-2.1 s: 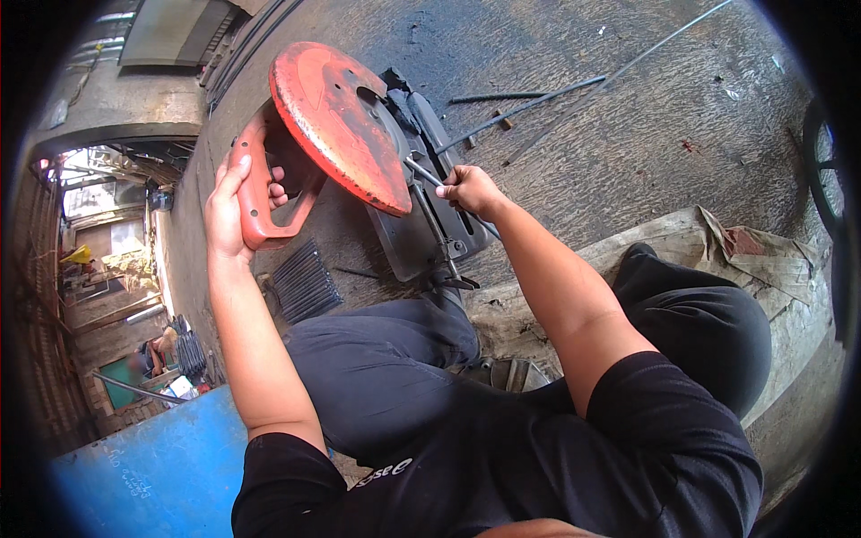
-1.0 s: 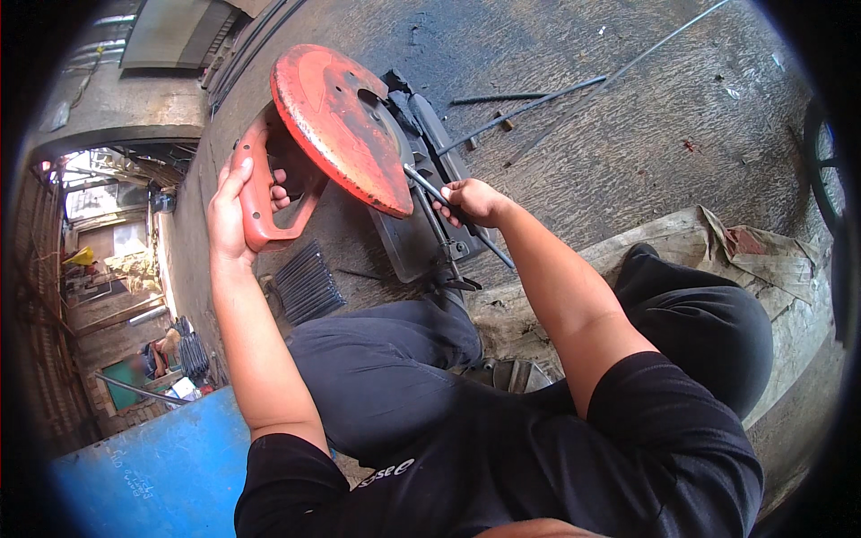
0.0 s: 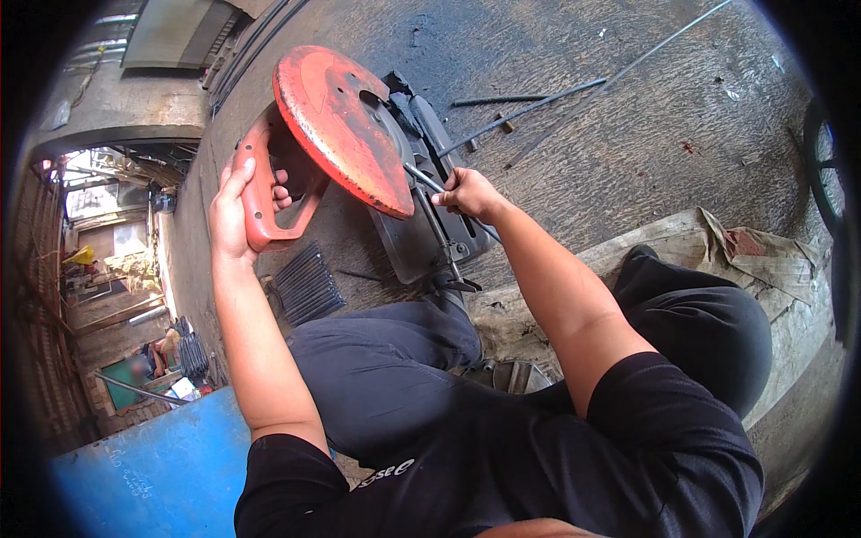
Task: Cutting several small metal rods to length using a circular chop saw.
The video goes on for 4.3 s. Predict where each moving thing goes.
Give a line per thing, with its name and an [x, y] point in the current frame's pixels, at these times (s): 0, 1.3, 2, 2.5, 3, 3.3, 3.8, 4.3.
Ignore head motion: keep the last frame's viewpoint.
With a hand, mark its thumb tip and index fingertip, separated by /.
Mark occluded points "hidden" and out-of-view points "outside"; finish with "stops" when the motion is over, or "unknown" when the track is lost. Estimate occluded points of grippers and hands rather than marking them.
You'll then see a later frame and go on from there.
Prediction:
short steel rod: [456, 203] [213, 318] [272, 304] [274, 319] [279, 325] [272, 336] [278, 335] [285, 329]
left hand: [249, 161]/[257, 150] [142, 303]/[174, 288] [206, 302]/[219, 273] [199, 337]/[221, 293] [239, 387]/[229, 342] [241, 353]/[229, 327] [140, 309]/[175, 234] [146, 316]/[182, 235]
right hand: [432, 200]/[447, 193] [205, 302]/[224, 293] [322, 325]/[319, 305] [326, 339]/[331, 303] [338, 327]/[321, 306] [330, 343]/[313, 344] [303, 373]/[306, 350] [304, 355]/[302, 352]

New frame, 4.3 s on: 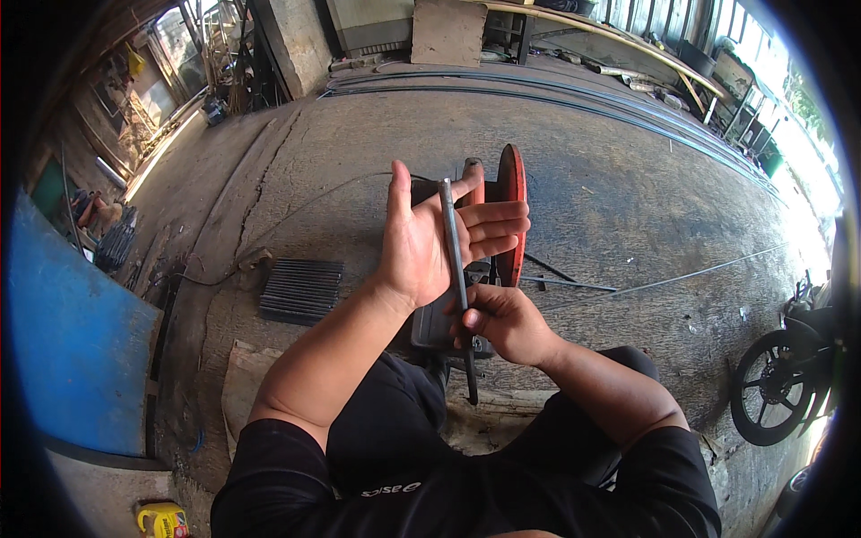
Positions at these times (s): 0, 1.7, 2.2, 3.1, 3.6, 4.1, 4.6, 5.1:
short steel rod: [460, 289] [468, 254] [459, 264] [259, 282] [274, 341] [272, 353] stops
left hand: [385, 163]/[495, 179] [455, 196]/[453, 202] [392, 171]/[476, 177] [266, 261]/[264, 264] [283, 334]/[282, 341] [285, 352]/[282, 361] [284, 352]/[280, 363] [277, 348]/[275, 361]
right hand: [461, 316]/[449, 314] [487, 277]/[488, 271] [470, 302]/[466, 300] [281, 290]/[287, 277] [305, 346]/[303, 342] [305, 357]/[303, 355] [310, 363]/[309, 359] [308, 358]/[309, 351]

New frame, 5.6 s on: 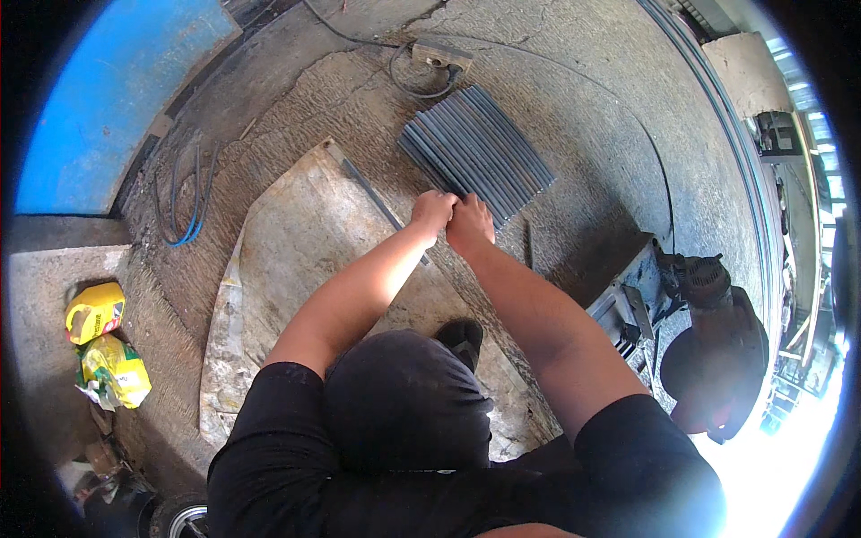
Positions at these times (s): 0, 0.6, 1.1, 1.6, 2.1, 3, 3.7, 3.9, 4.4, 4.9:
short steel rod: hidden hidden hidden hidden [432, 175] [460, 144] [487, 144] [480, 144] hidden hidden
left hand: [451, 196]/[447, 199] [473, 174]/[466, 184] [447, 177]/[418, 171] [437, 163]/[429, 176] [444, 161]/[439, 172] [471, 160]/[456, 151] [455, 171]/[417, 160] [443, 169]/[416, 162] [417, 167]/[412, 167] [436, 161]/[424, 168]
right hand: [452, 222]/[456, 205] [465, 208]/[465, 180] [451, 206]/[456, 171] [457, 207]/[468, 160] [457, 200]/[468, 160] [480, 183]/[484, 152] [495, 167]/[479, 141] [494, 169]/[479, 144] [455, 216]/[453, 192] [458, 225]/[455, 196]

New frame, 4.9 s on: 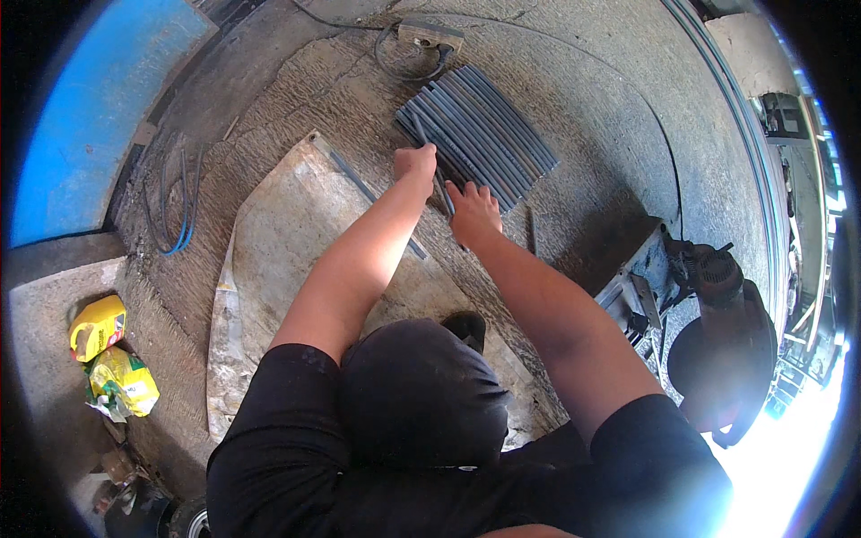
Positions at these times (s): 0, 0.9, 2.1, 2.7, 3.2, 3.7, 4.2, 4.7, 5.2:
short dark steel rod: [531, 237] [531, 237] [531, 237] [531, 237] [531, 237] [526, 259] [541, 254] [624, 292] [625, 283]
short steel rod: [437, 175] [486, 125] hidden hidden hidden hidden hidden hidden hidden
left hand: [435, 148]/[423, 155] [482, 130]/[463, 105] [608, 221]/[623, 196] [702, 342]/[715, 320] [611, 290]/[613, 279] [526, 262]/[523, 260] [534, 252]/[534, 251] [618, 276]/[616, 271] [618, 267]/[616, 262]
right hand: [460, 214]/[457, 184] [504, 147]/[499, 135] [618, 213]/[625, 200] [709, 342]/[708, 324] [623, 289]/[616, 278] [527, 275]/[527, 269] [538, 272]/[534, 264] [619, 298]/[618, 288] [617, 302]/[631, 278]

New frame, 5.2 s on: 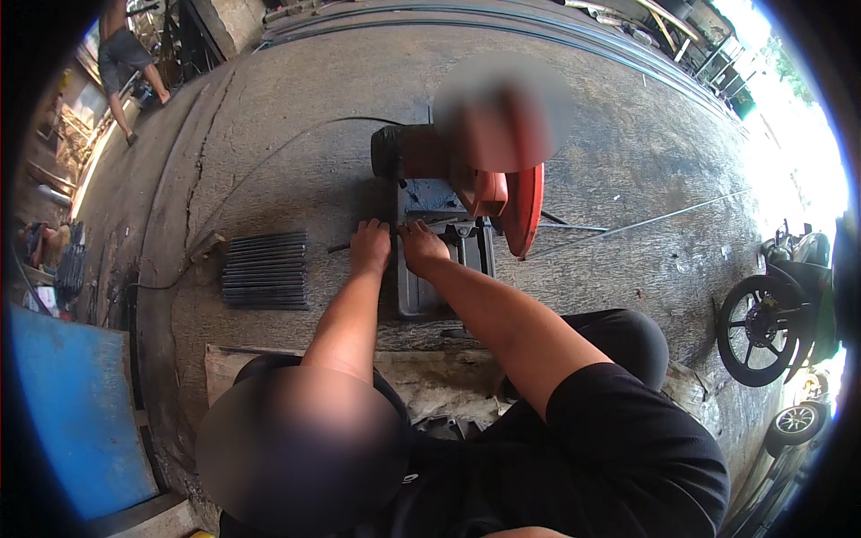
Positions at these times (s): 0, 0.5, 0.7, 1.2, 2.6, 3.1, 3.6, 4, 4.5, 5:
short dark steel rod: [391, 234] [420, 227] [419, 235] [401, 233] [426, 231] [425, 233] [421, 233] [422, 231] [436, 238] [444, 235]
left hand: [386, 231]/[386, 230] [415, 225]/[414, 227] [415, 229]/[414, 231] [389, 253]/[387, 257] [407, 238]/[391, 224] [406, 238]/[394, 229] [406, 238]/[393, 228] [418, 234]/[406, 225] [463, 249]/[457, 251] [515, 253]/[507, 253]
right hand: [414, 246]/[406, 224] [433, 247]/[430, 228] [430, 254]/[430, 238] [426, 252]/[433, 232] [438, 256]/[436, 236] [437, 256]/[439, 243] [437, 252]/[434, 235] [429, 236]/[431, 223] [466, 259]/[465, 242] [516, 262]/[517, 247]

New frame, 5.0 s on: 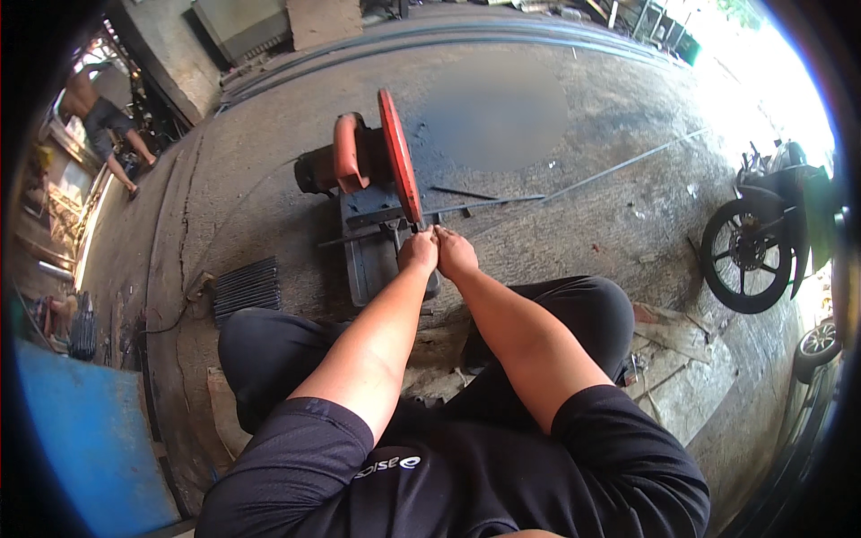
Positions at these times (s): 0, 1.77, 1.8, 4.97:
longer steel rod: [474, 204] [462, 225] [460, 227] hidden
left hand: [428, 233]/[426, 236] [437, 231]/[444, 239] [435, 234]/[442, 243] [346, 250]/[350, 252]
right hand: [432, 241]/[433, 229] [453, 223]/[453, 229] [451, 225]/[452, 232] unknown

